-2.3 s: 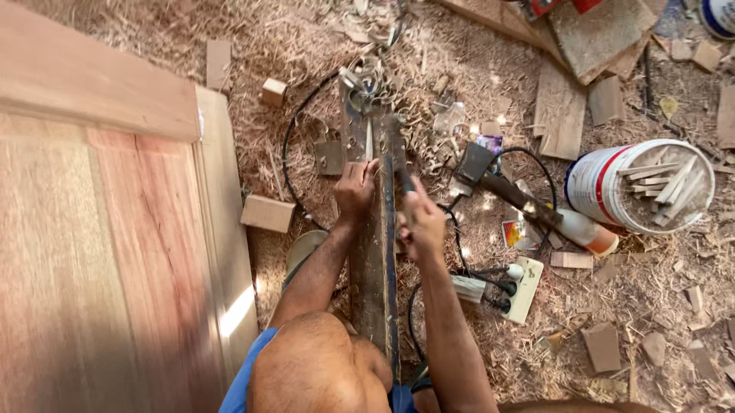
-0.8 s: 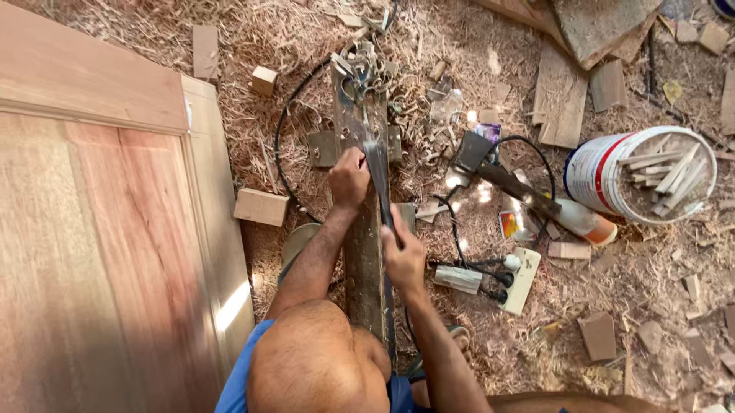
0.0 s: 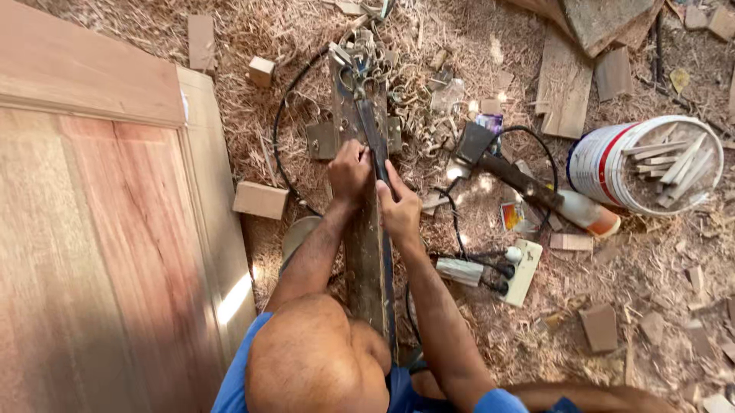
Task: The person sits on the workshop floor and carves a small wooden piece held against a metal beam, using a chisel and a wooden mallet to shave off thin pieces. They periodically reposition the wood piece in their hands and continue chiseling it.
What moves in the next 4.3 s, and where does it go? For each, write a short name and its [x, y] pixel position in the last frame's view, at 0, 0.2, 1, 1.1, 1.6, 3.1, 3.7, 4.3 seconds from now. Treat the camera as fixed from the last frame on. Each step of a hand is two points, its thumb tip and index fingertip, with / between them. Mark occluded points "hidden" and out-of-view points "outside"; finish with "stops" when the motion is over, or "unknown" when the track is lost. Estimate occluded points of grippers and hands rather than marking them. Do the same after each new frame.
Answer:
chisel with wooden handle: [380, 164] [381, 183] [395, 168] [383, 169] [381, 182] [383, 189] [382, 173] [407, 180]
small wooden peg: [363, 116] [363, 112] [363, 122] [363, 130] [363, 114] [364, 116] [364, 127] [373, 141]
left hand: [365, 148]/[360, 152] [367, 147]/[361, 154] [366, 143]/[363, 145] [366, 141]/[363, 144] [363, 148]/[360, 152] [363, 148]/[362, 152] [367, 149]/[362, 154] [364, 164]/[369, 161]
right hand: [383, 195]/[391, 172] [382, 191]/[391, 169] [398, 197]/[406, 174] [387, 190]/[396, 166] [384, 204]/[394, 182] [385, 199]/[392, 178] [382, 189]/[391, 166] [408, 201]/[412, 183]

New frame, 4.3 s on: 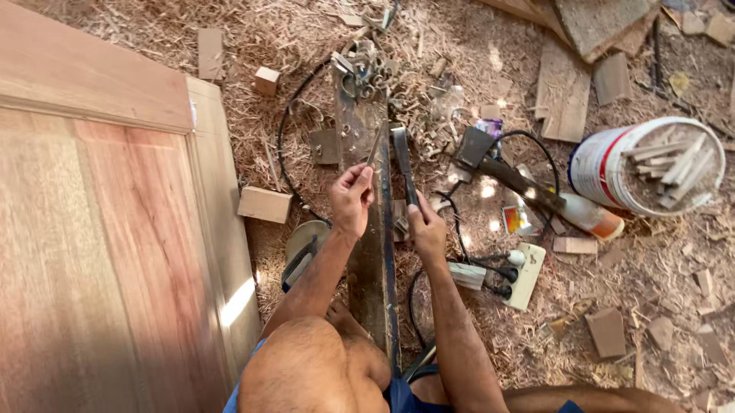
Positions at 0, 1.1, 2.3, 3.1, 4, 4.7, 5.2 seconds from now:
chisel with wooden handle: [409, 186] [420, 179] [420, 179] [420, 179] [431, 195] [393, 170] [392, 171]
small wooden peg: hidden hidden hidden [405, 221] [367, 174] [369, 128] [371, 131]
left hand: [366, 170]/[371, 167] [377, 212]/[381, 214] [374, 224]/[376, 218] [406, 217]/[408, 200] [374, 190]/[368, 176] [375, 145]/[367, 138] [373, 152]/[370, 154]
right hand: [411, 206]/[414, 189] [595, 183]/[583, 190] [390, 193]/[390, 184] [421, 197]/[418, 194] [420, 225]/[427, 210] [395, 196]/[405, 168] [394, 199]/[403, 174]

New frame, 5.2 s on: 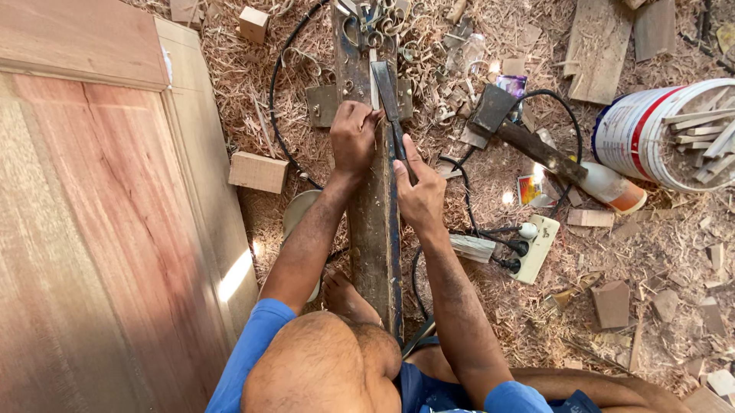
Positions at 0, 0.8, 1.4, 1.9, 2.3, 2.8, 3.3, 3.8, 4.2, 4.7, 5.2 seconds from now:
chisel with wooden handle: [396, 134] [390, 169] [393, 159] [393, 150] [393, 151] [394, 115] [399, 131] [394, 151] [396, 159] [396, 133] [396, 152]
small wooden peg: [373, 86] [374, 80] [376, 75] [378, 73] [376, 74] [378, 84] [379, 85] [378, 72] [381, 76] [380, 73] [380, 69]
right hand: [397, 166]/[409, 137] [388, 188]/[401, 161] [393, 179]/[403, 151] [395, 177]/[405, 149] [392, 165]/[403, 136] [400, 151]/[411, 125] [398, 153]/[411, 124] [391, 190]/[404, 162] [393, 186]/[404, 157] [396, 170]/[405, 142] [394, 164]/[405, 134]

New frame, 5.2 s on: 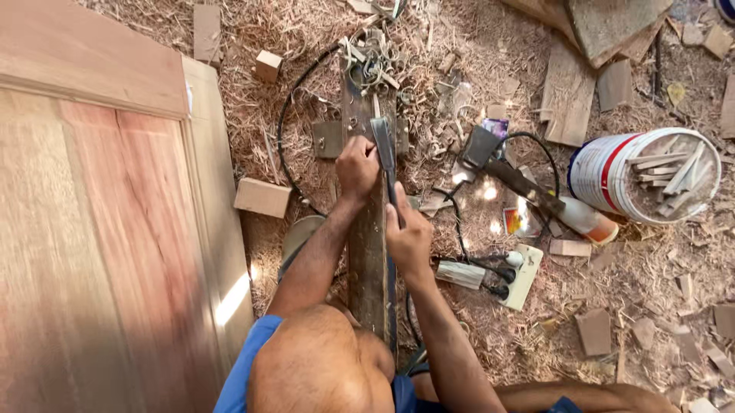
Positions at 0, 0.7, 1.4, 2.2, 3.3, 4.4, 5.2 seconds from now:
chisel with wooden handle: [390, 184] [393, 168] [388, 173] [387, 182] [387, 181] [385, 173] [389, 175]
small wooden peg: [377, 110] [375, 126] [375, 117] [374, 114] [372, 115] hidden [370, 117]
right hand: [388, 195]/[399, 167] [391, 191]/[403, 167] [386, 209]/[397, 184] [387, 209]/[396, 184] [386, 202]/[397, 175] [383, 187]/[393, 161] [387, 200]/[400, 175]

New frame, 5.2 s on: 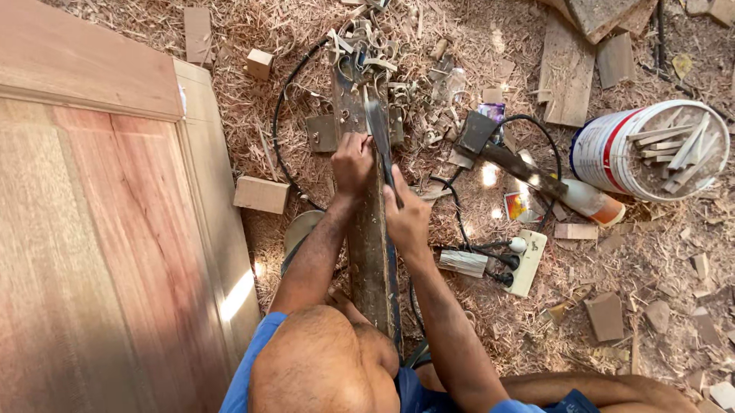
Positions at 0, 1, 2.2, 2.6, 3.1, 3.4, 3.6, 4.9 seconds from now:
chisel with wooden handle: [387, 166] [389, 194] [385, 160] [385, 155] [384, 163] [414, 156] [388, 167] [384, 163]
right hand: [386, 192]/[398, 166] [387, 215]/[398, 189] [388, 194]/[397, 169] [387, 180]/[397, 157] [384, 179]/[395, 156] [413, 184]/[420, 164] [393, 186]/[403, 164] [385, 189]/[394, 169]

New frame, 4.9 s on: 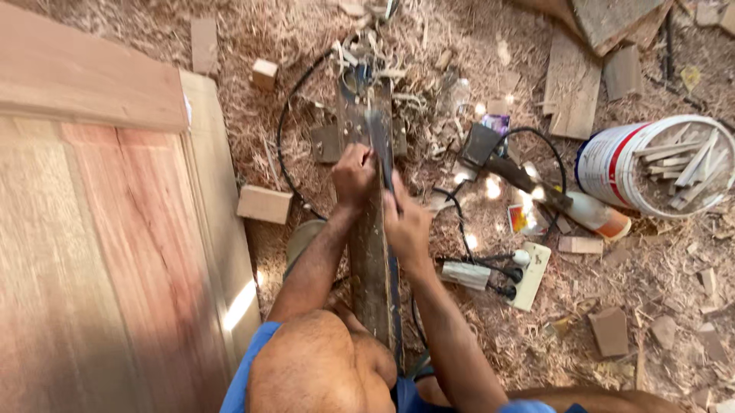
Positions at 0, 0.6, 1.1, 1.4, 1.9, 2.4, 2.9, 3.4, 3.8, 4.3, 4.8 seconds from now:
chisel with wooden handle: [387, 174] [387, 161] [408, 168] [421, 185] [422, 188] [422, 188] [422, 188] [422, 188] [422, 188] [419, 181] [497, 190]
small wooden peg: [369, 120] [374, 133] [377, 124] [396, 153] [685, 148] stops
small wooden peg: [407, 246] [407, 246] [407, 246] [407, 246] [407, 246] [407, 246] [416, 233] [424, 230] [415, 224] [366, 175] [366, 187]
left hand: [371, 153]/[367, 156] [373, 151]/[369, 155] [368, 145]/[366, 143] [380, 179]/[388, 178] [402, 208]/[403, 210] [384, 199]/[384, 203] [396, 227]/[394, 216] [409, 229]/[417, 227] [416, 231]/[417, 217] [363, 173]/[362, 166] [374, 184]/[371, 175]
right hand: [388, 200]/[397, 180] [392, 198]/[399, 175] [408, 186]/[416, 169] [421, 203]/[432, 186] [623, 181]/[606, 180] [467, 215]/[460, 215] [412, 238]/[415, 238] [432, 221]/[427, 227] [426, 219]/[416, 223] [426, 216]/[412, 209] [520, 169]/[531, 161]

